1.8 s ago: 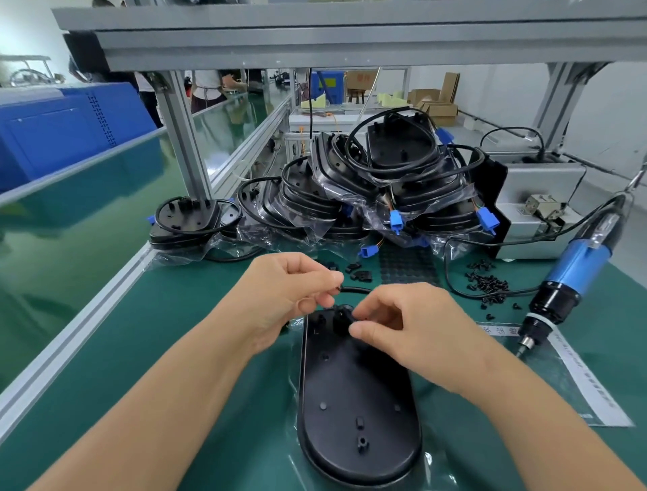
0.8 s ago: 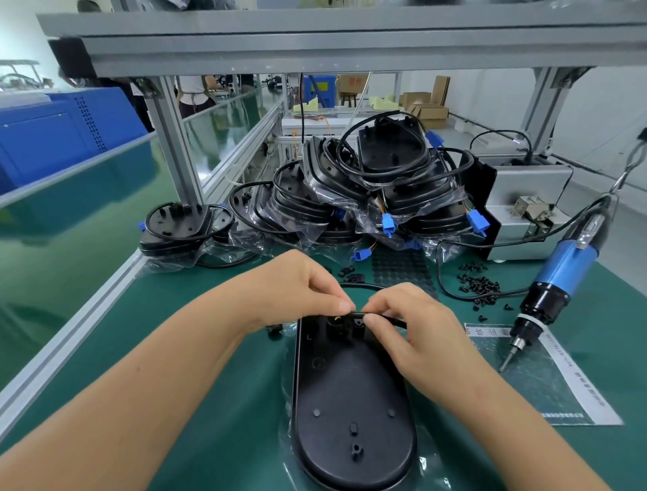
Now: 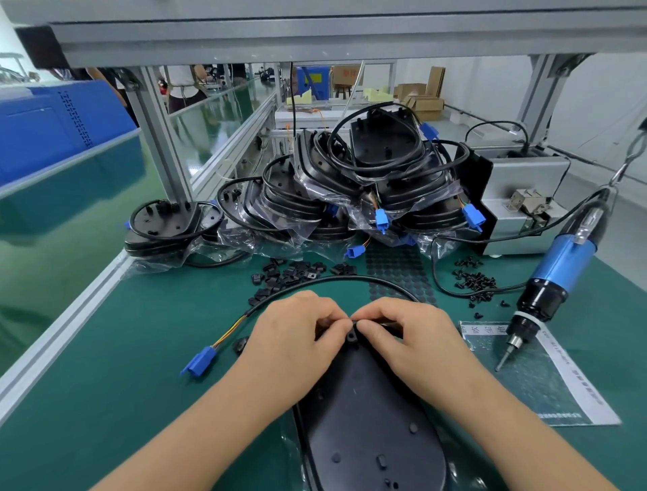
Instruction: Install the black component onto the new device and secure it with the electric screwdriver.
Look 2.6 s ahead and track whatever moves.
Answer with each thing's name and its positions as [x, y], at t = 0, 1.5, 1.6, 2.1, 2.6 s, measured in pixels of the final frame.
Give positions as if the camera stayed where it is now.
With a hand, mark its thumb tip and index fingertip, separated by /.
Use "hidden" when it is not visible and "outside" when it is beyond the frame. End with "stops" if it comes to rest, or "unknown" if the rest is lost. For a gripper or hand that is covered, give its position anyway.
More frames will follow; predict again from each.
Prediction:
blue and black electric screwdriver: [560, 263] [560, 263] [563, 263] [545, 224] [523, 199]
small black screw: hidden hidden hidden [416, 293] [364, 302]
left hand: [350, 317]/[355, 326] [477, 299]/[477, 298] [485, 291]/[483, 291] [407, 303]/[423, 297] [356, 313]/[373, 307]
right hand: [358, 322]/[346, 326] [574, 281]/[579, 285] [570, 267]/[585, 276] [554, 207]/[512, 220] [537, 173]/[483, 183]

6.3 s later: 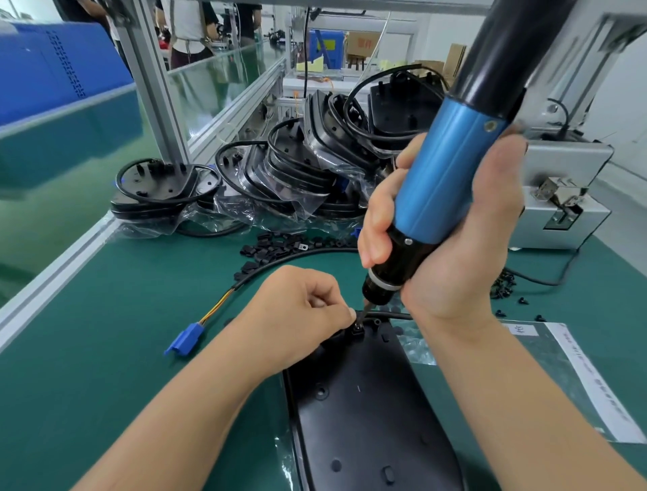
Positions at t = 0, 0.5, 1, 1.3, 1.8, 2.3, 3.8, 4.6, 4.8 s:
black oval device with cable and blue plug: [366, 410] [366, 411] [369, 422] [383, 437] [437, 447] stops
blue and black electric screwdriver: hidden hidden [570, 183] [593, 237] [611, 265] [599, 262] stops
left hand: [352, 311]/[341, 321] [352, 311]/[343, 319] [353, 311]/[348, 323] [386, 303]/[373, 310] [467, 348]/[435, 297] [456, 332]/[438, 304] [434, 302]/[425, 287] stops

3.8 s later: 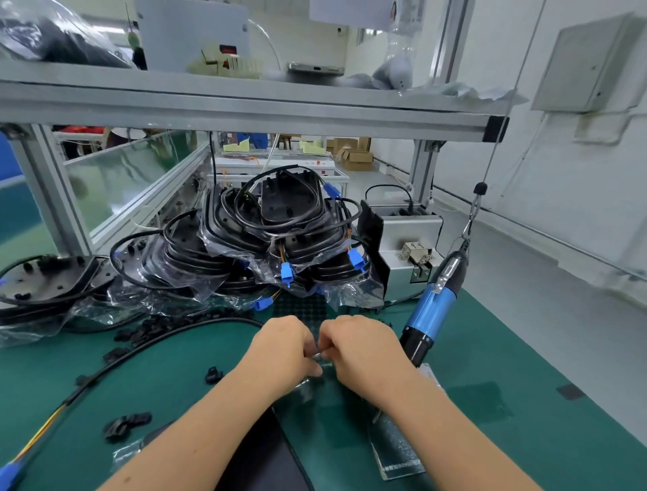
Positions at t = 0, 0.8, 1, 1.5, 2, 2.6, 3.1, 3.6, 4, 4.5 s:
black oval device with cable and blue plug: [258, 461] [258, 461] [258, 461] [258, 461] outside outside outside outside outside outside
small black rubber pad: hidden hidden hidden [314, 357] [197, 478] [201, 477] [198, 480] outside outside outside
left hand: [322, 363]/[315, 350] [318, 364]/[313, 353] [319, 364]/[313, 353] [259, 345]/[268, 335] [156, 422]/[178, 410] [163, 426]/[182, 415] [161, 424]/[181, 413] [160, 426]/[182, 411] [90, 400]/[96, 375] outside
right hand: [325, 345]/[318, 340] [328, 352]/[316, 344] [329, 350]/[321, 344] [313, 358]/[312, 368] [185, 466]/[183, 485] [182, 478]/[185, 489] [179, 478]/[185, 484] [175, 478]/[193, 452] [198, 443]/[213, 444] [237, 339]/[228, 359]

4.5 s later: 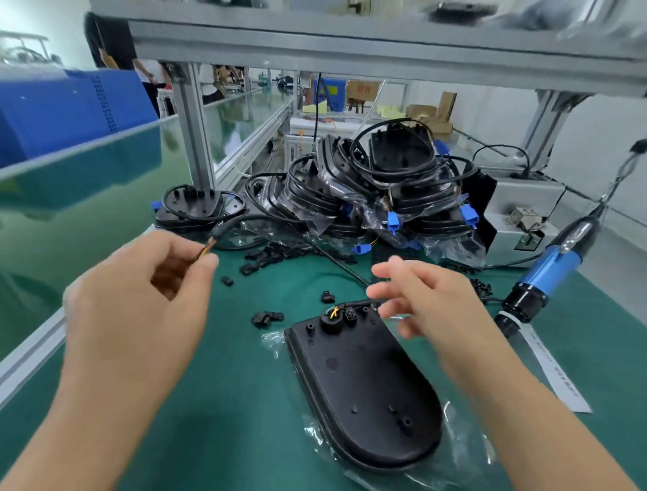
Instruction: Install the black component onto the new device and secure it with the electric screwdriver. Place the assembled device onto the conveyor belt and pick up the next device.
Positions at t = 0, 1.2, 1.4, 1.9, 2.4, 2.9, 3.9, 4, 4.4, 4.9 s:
black oval device with cable and blue plug: [364, 385] [358, 405] [354, 398] [284, 342] outside hidden hidden hidden hidden hidden
black oval device with cable and blue plug: [190, 210] [190, 210] [190, 210] [190, 210] [190, 210] [190, 210] [190, 210] [190, 210] [200, 211] [155, 197]
left hand: [213, 253]/[212, 253] [302, 416]/[249, 382] [325, 400]/[247, 349] [335, 329]/[243, 290] outside unknown
right hand: [384, 256]/[371, 272] [378, 382]/[379, 330] [378, 376]/[372, 319] [313, 366]/[319, 305] outside outside [213, 325]/[195, 316] [250, 312]/[235, 305] [267, 295]/[255, 281] [259, 290]/[250, 272]

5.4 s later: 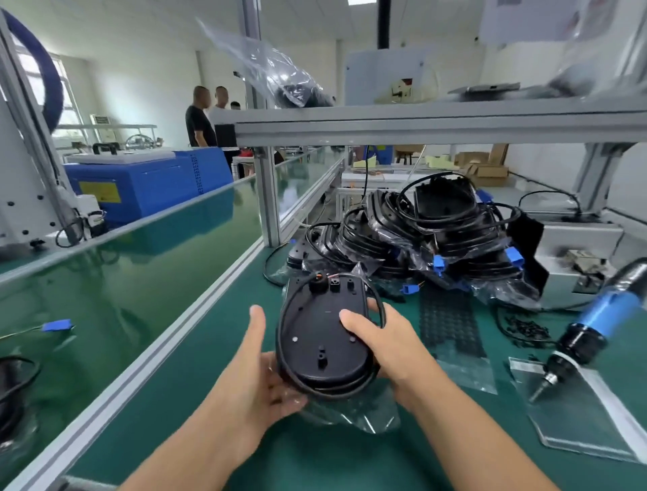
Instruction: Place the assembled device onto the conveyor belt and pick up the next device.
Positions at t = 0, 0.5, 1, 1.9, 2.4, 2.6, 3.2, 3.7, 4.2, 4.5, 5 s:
black oval device with cable and blue plug: [326, 336] [374, 397] [402, 409] [408, 405] [407, 408] [405, 411] [405, 409] [404, 408] [402, 412] stops
small black cable clamp: hidden hidden hidden hidden hidden hidden hidden [330, 342] [386, 323] [396, 330] [398, 331]
left hand: [270, 307]/[318, 355] [338, 258]/[351, 283] [361, 215]/[375, 233] [347, 360]/[397, 341] [390, 349]/[394, 343] [397, 332]/[398, 336] [354, 318]/[359, 320] [333, 342]/[341, 337] [379, 326]/[391, 322] [396, 326]/[409, 326] [389, 328]/[405, 330]
right hand: [337, 314]/[347, 300] [394, 368]/[395, 326] [415, 374]/[427, 377] [388, 341]/[373, 335] [440, 329]/[432, 329] [463, 341]/[450, 341] [416, 332]/[408, 333] [413, 337]/[413, 339] [410, 339]/[408, 342] stops

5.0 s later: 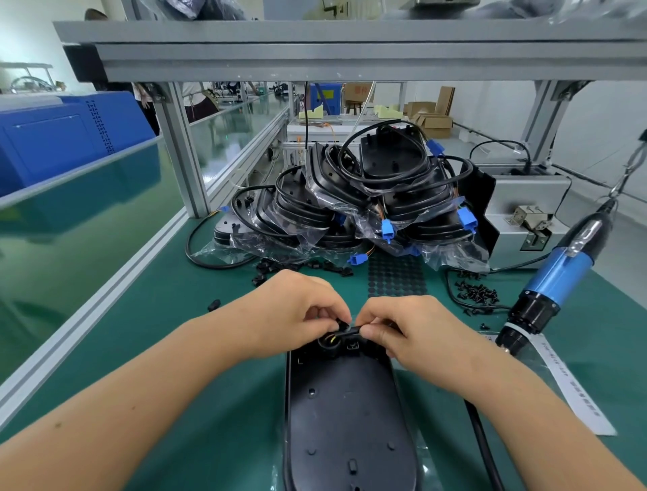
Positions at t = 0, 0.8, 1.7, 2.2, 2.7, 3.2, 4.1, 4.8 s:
blue and black electric screwdriver: [558, 275] [558, 275] [558, 275] [560, 275] [609, 275] [562, 218] [538, 225] [540, 217]
small black cable clamp: [343, 327] [356, 336] [352, 342] hidden hidden hidden hidden hidden
small black screw: hidden hidden hidden hidden hidden [389, 272] [361, 277] [368, 286]
left hand: [333, 321]/[352, 322] [353, 326]/[355, 335] [385, 315]/[385, 312] [480, 309]/[492, 312] [464, 268]/[476, 261] [382, 275]/[393, 268] [360, 285]/[367, 273] [338, 342]/[356, 334]
right hand: [358, 327]/[354, 331] [358, 324]/[365, 333] [578, 285]/[562, 286] [557, 277]/[562, 286] [576, 264]/[565, 265] [523, 202]/[515, 198] [495, 201]/[488, 204] [504, 191]/[487, 204]

